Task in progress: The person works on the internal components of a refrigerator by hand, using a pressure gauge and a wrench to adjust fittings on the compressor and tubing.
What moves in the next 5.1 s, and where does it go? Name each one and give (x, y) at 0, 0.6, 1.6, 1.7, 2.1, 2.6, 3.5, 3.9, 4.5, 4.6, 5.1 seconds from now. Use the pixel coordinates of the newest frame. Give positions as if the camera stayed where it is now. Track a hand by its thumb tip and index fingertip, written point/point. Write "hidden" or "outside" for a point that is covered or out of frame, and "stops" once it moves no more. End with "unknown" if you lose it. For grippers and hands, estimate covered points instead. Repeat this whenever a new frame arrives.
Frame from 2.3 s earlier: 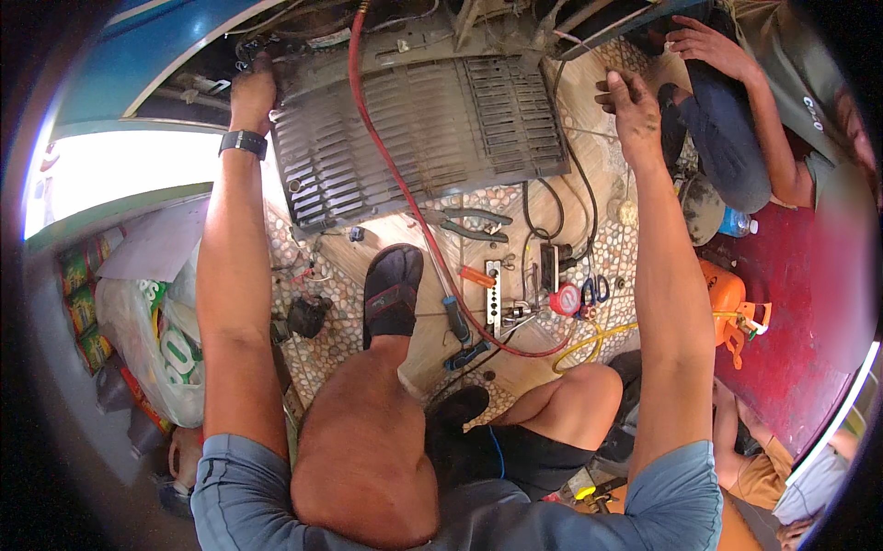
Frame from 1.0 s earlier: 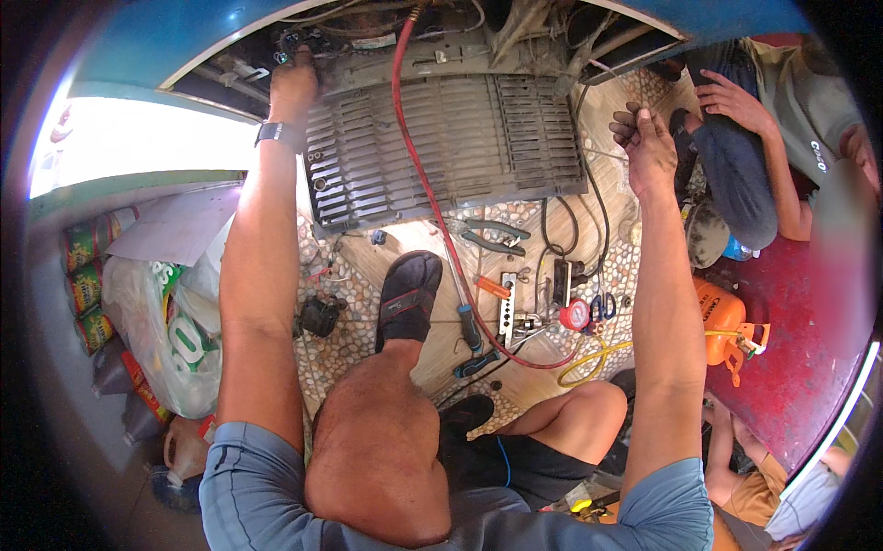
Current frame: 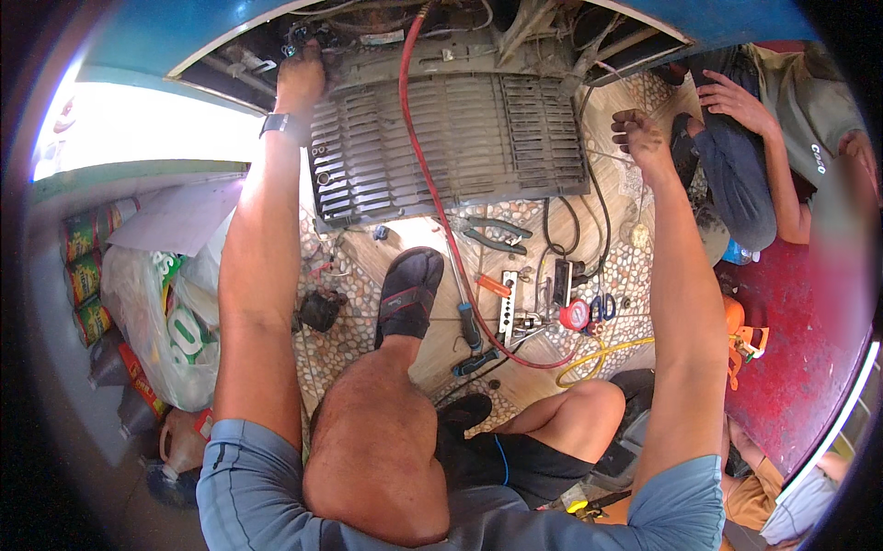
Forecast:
left hand: (326, 51)/(315, 55) (316, 44)/(314, 58) (314, 43)/(316, 57) (312, 47)/(306, 50) (309, 45)/(315, 58) (319, 49)/(322, 53) (325, 52)/(324, 47) (321, 52)/(320, 49) (330, 55)/(321, 40) (317, 55)/(309, 42) (323, 43)/(319, 54)
right hand: (625, 120)/(612, 117) (627, 125)/(613, 120) (627, 130)/(612, 126) (624, 129)/(609, 125) (617, 143)/(603, 140) (598, 237)/(590, 232) (581, 268)/(583, 261) (577, 264)/(579, 259) (576, 265)/(577, 260) (570, 264)/(571, 260) (612, 143)/(604, 142)

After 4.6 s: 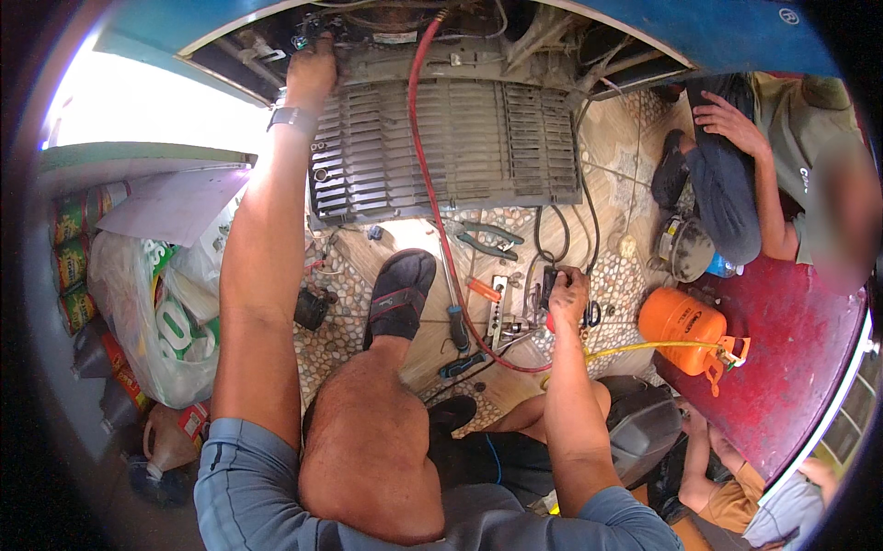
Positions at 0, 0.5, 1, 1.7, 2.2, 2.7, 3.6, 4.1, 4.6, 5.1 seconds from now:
left hand: (337, 49)/(330, 35) (346, 38)/(339, 49) (349, 41)/(340, 46) (324, 34)/(328, 48) (304, 29)/(310, 37) (300, 35)/(311, 39) (328, 34)/(331, 53) (321, 38)/(311, 56) (330, 32)/(336, 50) (329, 46)/(335, 64)
right hand: (565, 274)/(566, 270) (614, 161)/(607, 159) (625, 137)/(618, 135) (595, 257)/(597, 260) (568, 342)/(582, 323) (571, 344)/(583, 324) (608, 209)/(615, 203) (627, 126)/(616, 117) (630, 139)/(619, 140) (486, 258)/(492, 235)

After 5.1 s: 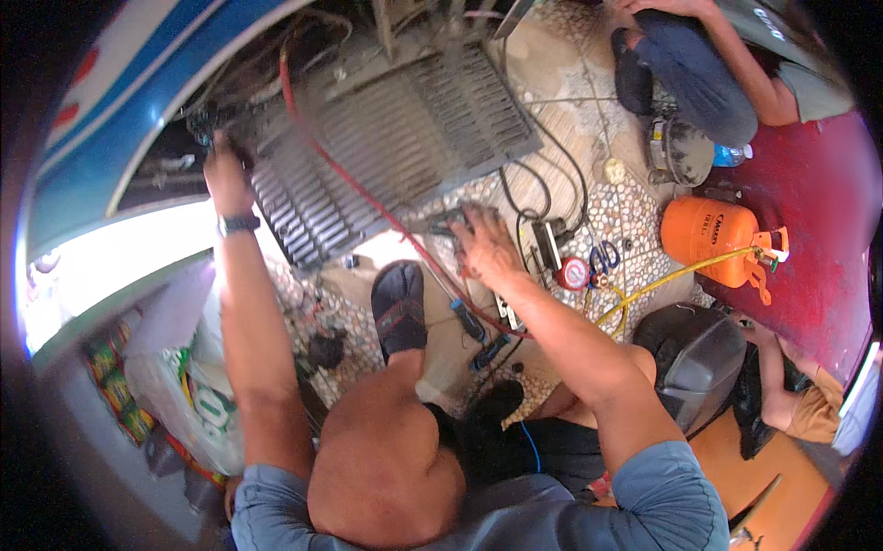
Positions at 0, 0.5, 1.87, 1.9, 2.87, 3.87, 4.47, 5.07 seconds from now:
gray-green handled pliers: (444, 226) (435, 239) (527, 77) (529, 78) (531, 85) (576, 91) (482, 241) (471, 228)
left hand: (213, 134)/(232, 141) (528, 77)/(537, 56) (527, 25)/(520, 28) (526, 25)/(518, 28) (516, 25)/(517, 24) (522, 24)/(521, 26) (374, 111)/(384, 109) (404, 96)/(406, 92)
right hand: (460, 243)/(456, 217) (452, 265)/(456, 237) (507, 108)/(525, 92) (502, 111)/(515, 94) (497, 124)/(499, 101) (553, 124)/(553, 99) (492, 277)/(499, 250) (475, 269)/(491, 240)

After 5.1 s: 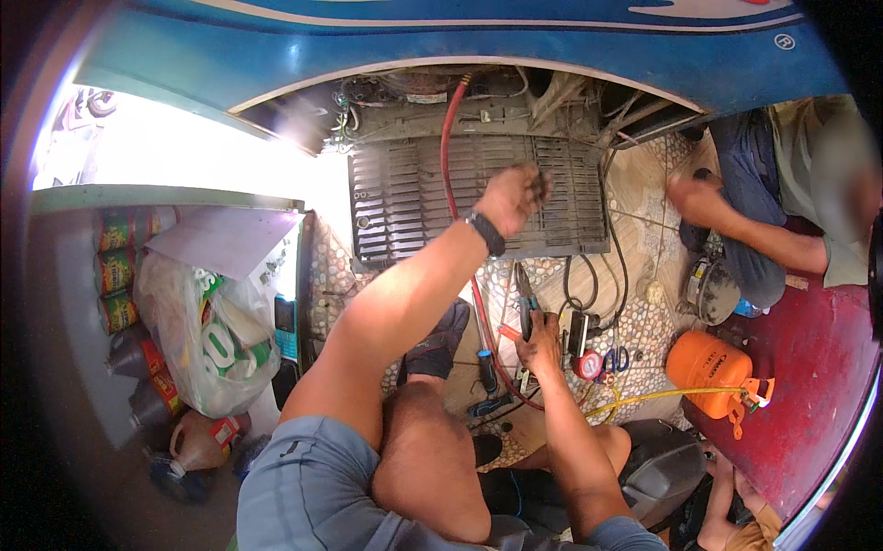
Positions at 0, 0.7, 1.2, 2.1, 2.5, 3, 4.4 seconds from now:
gray-green handled pliers: (526, 295) (534, 296) (535, 295) (533, 298) (533, 297) (535, 316) (554, 299)
left hand: (530, 163)/(532, 161) (469, 292)/(465, 289) (427, 272)/(430, 271) (453, 220)/(450, 212) (551, 184)/(545, 161) (487, 286)/(487, 280) (469, 288)/(472, 281)
right hand: (513, 330)/(535, 311) (531, 327)/(544, 311) (531, 325)/(544, 312) (529, 326)/(540, 310) (529, 326)/(540, 310) (529, 343)/(544, 332) (521, 336)/(532, 320)

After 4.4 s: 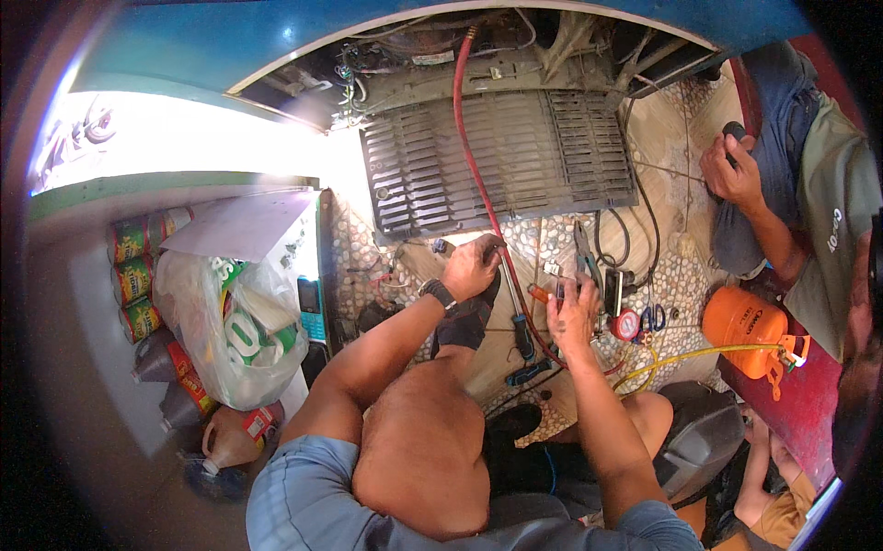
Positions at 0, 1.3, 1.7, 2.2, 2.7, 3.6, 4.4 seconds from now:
gray-green handled pliers: (585, 256) (601, 272) stops
left hand: (497, 251)/(499, 243) (457, 246)/(457, 242) (474, 243)/(474, 240) (488, 243)/(488, 240) (485, 242)/(487, 237) (482, 239)/(487, 234) (497, 247)/(497, 243)
right hand: (555, 298)/(564, 280) (619, 292)/(620, 291) (655, 310)/(656, 308) (637, 336)/(642, 322) (635, 336)/(639, 323) (643, 321)/(651, 310) (547, 327)/(555, 313)

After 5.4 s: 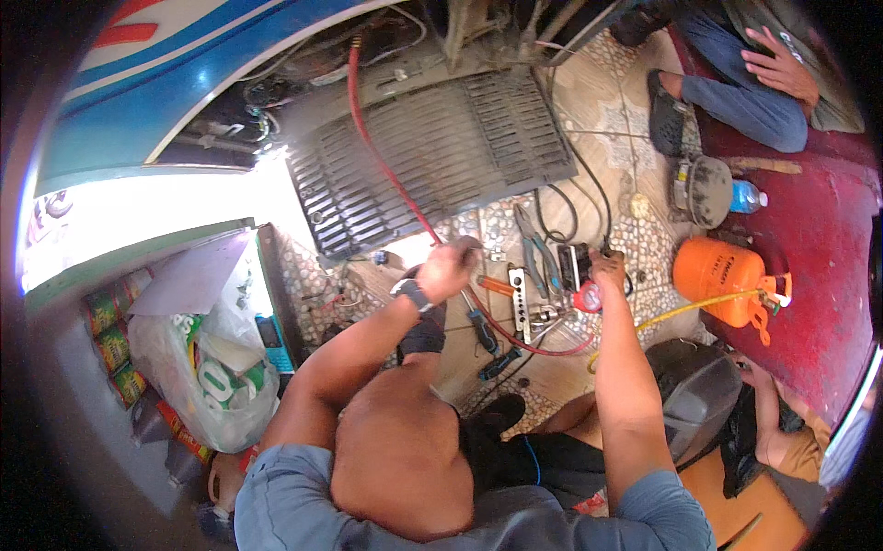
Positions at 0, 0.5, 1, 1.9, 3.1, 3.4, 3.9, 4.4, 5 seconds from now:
black power plug with cord: (602, 259) (584, 262) (600, 267) (611, 259) stops
left hand: (477, 255)/(475, 246) (543, 270)/(567, 252) (564, 260)/(578, 259) (521, 276)/(540, 265) (417, 272)/(417, 264) (406, 272)/(408, 265) (420, 259)/(423, 252) (416, 273)/(415, 267) (474, 299)/(482, 287)
right hand: (589, 246)/(602, 253) (573, 253)/(590, 249) (590, 259)/(601, 248) (607, 281)/(618, 268) (527, 271)/(540, 251) (531, 269)/(550, 241) (544, 331)/(548, 327) (548, 338)/(552, 337) (524, 349)/(513, 331)

